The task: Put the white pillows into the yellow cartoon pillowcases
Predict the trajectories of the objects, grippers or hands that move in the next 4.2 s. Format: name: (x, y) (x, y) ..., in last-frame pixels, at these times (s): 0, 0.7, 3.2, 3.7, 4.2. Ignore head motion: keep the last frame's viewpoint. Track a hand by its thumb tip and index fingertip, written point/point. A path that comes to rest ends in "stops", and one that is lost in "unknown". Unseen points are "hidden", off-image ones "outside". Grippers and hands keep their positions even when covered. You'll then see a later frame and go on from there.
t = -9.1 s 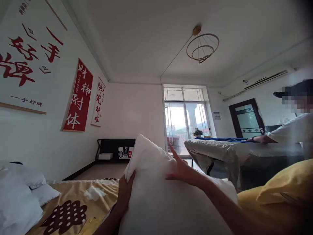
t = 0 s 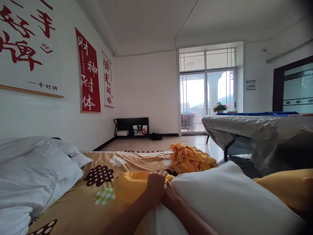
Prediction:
white pillow: (220, 202) (220, 199) (231, 197) (226, 199) (227, 215)
yellow cartoon pillowcase: (134, 193) (134, 191) (154, 184) (148, 185) (147, 212)
left hand: (161, 182)/(163, 177) (159, 178)/(159, 180) (126, 175)/(132, 178) (123, 181)/(129, 180) (136, 196)/(135, 195)
right hand: (157, 190)/(156, 194) (170, 196)/(167, 193) (175, 148)/(184, 157) (201, 160)/(197, 163) (211, 225)/(187, 204)

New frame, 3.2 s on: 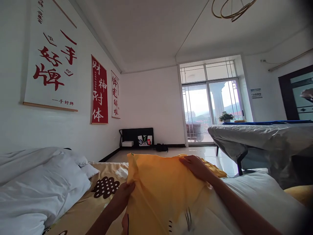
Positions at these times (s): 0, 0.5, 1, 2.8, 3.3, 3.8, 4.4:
white pillow: (235, 206) (236, 213) (237, 229) (220, 232) outside outside (203, 229)
yellow cartoon pillowcase: (161, 193) (156, 196) (155, 224) (126, 225) outside outside outside
left hand: (136, 182)/(140, 187) (132, 189)/(137, 189) (145, 206)/(143, 206) outside outside outside outside
right hand: (180, 158)/(189, 167) (207, 171)/(204, 175) outside/(195, 216) (162, 234)/(162, 234) outside outside outside

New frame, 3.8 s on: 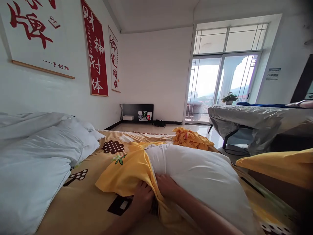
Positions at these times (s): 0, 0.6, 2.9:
white pillow: (193, 183) (188, 170) (196, 169)
yellow cartoon pillowcase: (130, 176) (135, 171) hidden
left hand: (153, 191)/(156, 191) (143, 178)/(143, 183) unknown
right hand: (158, 183)/(156, 183) (158, 189)/(159, 185) (174, 166)/(172, 166)

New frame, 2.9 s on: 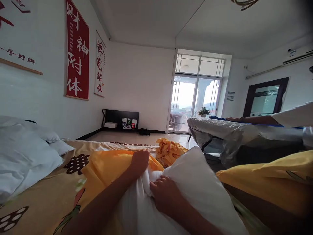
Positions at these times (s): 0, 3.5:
white pillow: (181, 196) (241, 224)
right hand: (155, 193)/(152, 192) (162, 134)/(159, 139)

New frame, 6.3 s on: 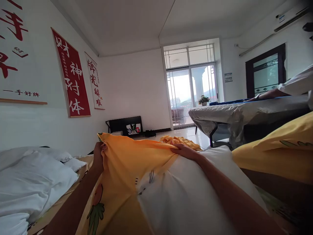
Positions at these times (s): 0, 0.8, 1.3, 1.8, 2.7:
white pillow: (210, 189) (209, 181) (210, 181) (199, 185) (178, 172)
yellow cartoon pillowcase: (137, 183) (140, 182) (139, 175) (130, 181) (117, 192)
left hand: (106, 141)/(107, 147) (112, 147)/(106, 150) (99, 141)/(98, 144) unknown
right hand: (170, 150)/(173, 154) (171, 141)/(175, 142) (177, 134)/(179, 137) (174, 134)/(175, 132) (160, 179)/(155, 178)

